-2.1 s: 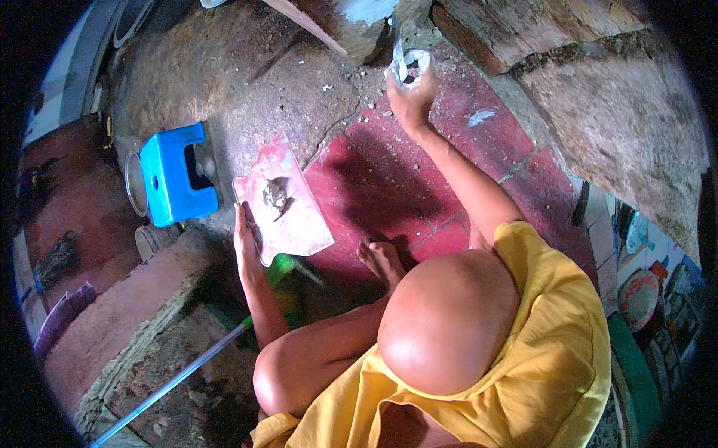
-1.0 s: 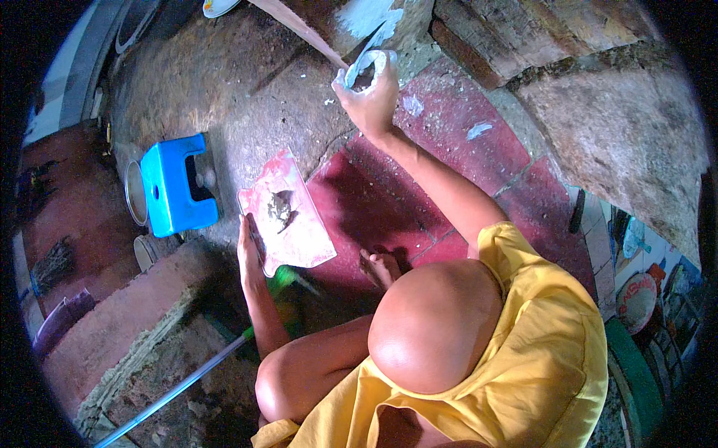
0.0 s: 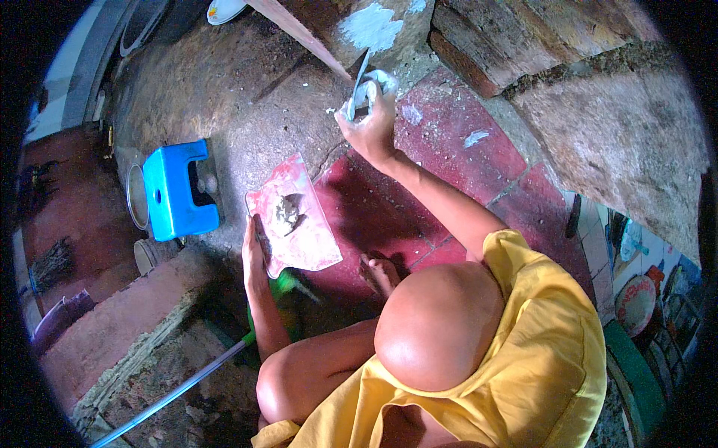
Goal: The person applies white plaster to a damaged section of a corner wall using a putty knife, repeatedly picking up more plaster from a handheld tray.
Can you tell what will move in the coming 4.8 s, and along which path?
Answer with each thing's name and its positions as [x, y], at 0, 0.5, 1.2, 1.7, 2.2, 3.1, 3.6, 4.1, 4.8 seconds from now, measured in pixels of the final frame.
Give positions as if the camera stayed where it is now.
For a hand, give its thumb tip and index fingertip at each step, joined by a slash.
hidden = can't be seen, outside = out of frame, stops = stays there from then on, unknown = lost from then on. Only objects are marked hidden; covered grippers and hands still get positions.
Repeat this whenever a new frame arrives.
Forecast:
clear plastic plaster tray: [292, 218] [296, 216] [296, 215] [295, 214] [290, 218] [294, 183] [316, 181] [356, 189] [357, 186]
metal putty knife: [358, 85] [394, 63] [354, 95] [392, 58] [384, 55] [406, 163] [406, 114] [405, 96] [422, 95]
left hand: [248, 220]/[259, 214] [250, 218]/[261, 212] [250, 217]/[262, 210] [248, 215]/[261, 209] [246, 218]/[259, 211] [246, 193]/[266, 180] [258, 163]/[278, 147] [312, 139]/[335, 136] [315, 142]/[329, 138]
right hand: [345, 110]/[364, 90] [372, 85]/[395, 70] [349, 115]/[363, 105] [377, 74]/[395, 70] [373, 75]/[388, 67] [437, 156]/[422, 141] [428, 97]/[409, 63] [427, 76]/[407, 49] [446, 79]/[432, 53]

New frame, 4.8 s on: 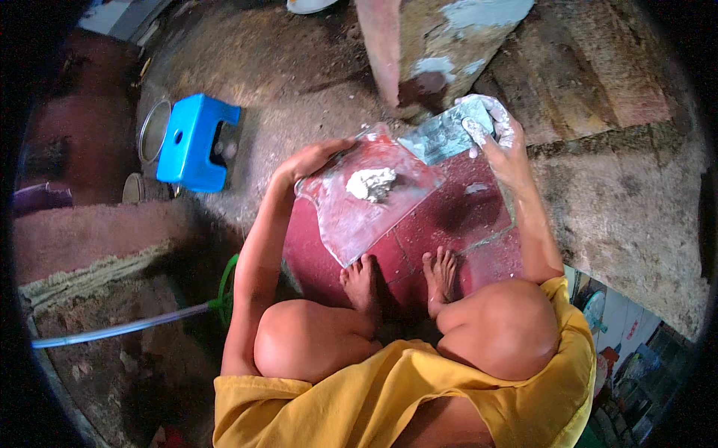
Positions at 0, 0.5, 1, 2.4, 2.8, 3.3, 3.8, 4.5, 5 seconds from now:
clear plastic plaster tray: [366, 193] [365, 202] [363, 204] [364, 183] [358, 178] [362, 184] [382, 211] [354, 188] [354, 190]
metal putty knife: [447, 132] [404, 165] [383, 177] [399, 169] [377, 183] [385, 177] [393, 157] [371, 191] [405, 148]
left hand: [347, 143]/[355, 146] [362, 150]/[369, 155] [354, 152]/[362, 155] [336, 146]/[348, 152] [330, 144]/[343, 148] [328, 148]/[340, 153] [359, 159]/[371, 164] [322, 152]/[335, 159] [324, 152]/[329, 151]
right hand: [467, 125]/[463, 105] [424, 165]/[405, 142] [400, 177]/[376, 162] [408, 179]/[391, 161] [400, 203]/[378, 199] [402, 185]/[383, 173] [400, 147]/[394, 131] [407, 206]/[388, 205] [422, 139]/[416, 118]

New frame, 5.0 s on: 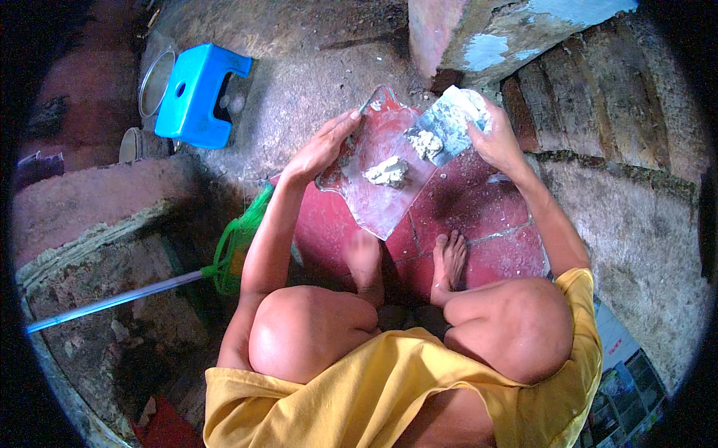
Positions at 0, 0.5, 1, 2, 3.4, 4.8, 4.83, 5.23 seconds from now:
clear plastic plaster tray: [381, 164] [381, 158] [384, 164] [376, 120] [358, 101] [348, 96] [346, 96] [339, 94]
metal putty knife: [445, 127] [438, 137] [404, 169] [529, 99] [471, 47] [437, 25] [436, 25] [415, 20]
left hand: [354, 117]/[357, 115] [345, 117]/[354, 125] [362, 119]/[367, 125] [324, 97]/[355, 98] [301, 97]/[330, 89] [293, 92]/[321, 83] [292, 92]/[320, 82] unknown
right hand: [466, 121]/[463, 97] [458, 137]/[454, 116] [432, 184]/[405, 168] [559, 119]/[548, 93] [444, 50]/[485, 24] [400, 48]/[446, 20] [400, 48]/[445, 20] [378, 46]/[423, 14]

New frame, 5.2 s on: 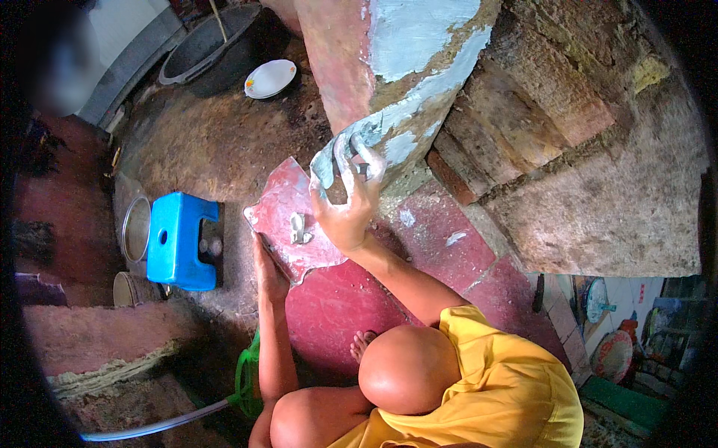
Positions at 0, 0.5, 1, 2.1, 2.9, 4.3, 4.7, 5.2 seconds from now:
clear plastic plaster tray: [301, 223] [293, 224] [293, 227] [303, 243] stops
metal putty knife: [338, 153] [336, 162] [320, 197] [442, 138] [368, 150] [417, 131] [371, 162] [345, 162]
right hand: [318, 183]/[342, 148] [319, 185]/[348, 157] [345, 212]/[356, 198] [428, 176]/[449, 164] [351, 170]/[364, 144] [404, 175]/[416, 154] [360, 182]/[365, 152] [331, 187]/[339, 160]

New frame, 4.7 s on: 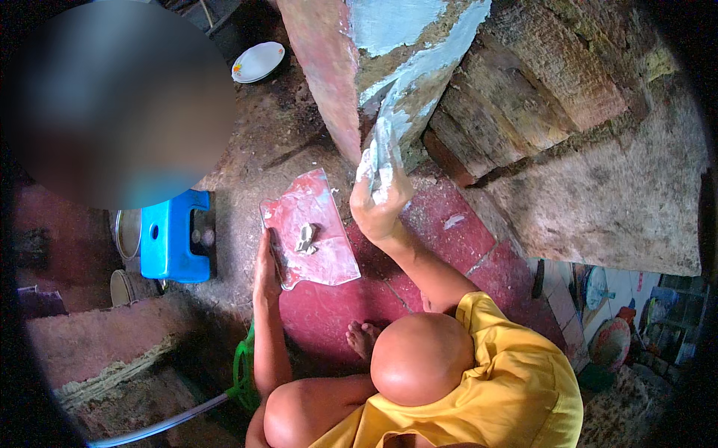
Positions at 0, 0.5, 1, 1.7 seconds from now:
clear plastic plaster tray: [307, 232] [308, 231] [306, 236] [326, 235]
metal putty knife: [379, 146] [350, 146] [327, 155] [392, 204]
left hand: [266, 229]/[284, 223] [266, 229]/[284, 221] [265, 229]/[283, 222] [283, 222]/[301, 220]
right hand: [367, 166]/[373, 135] [335, 173]/[344, 144] [322, 185]/[332, 156] [420, 212]/[413, 191]

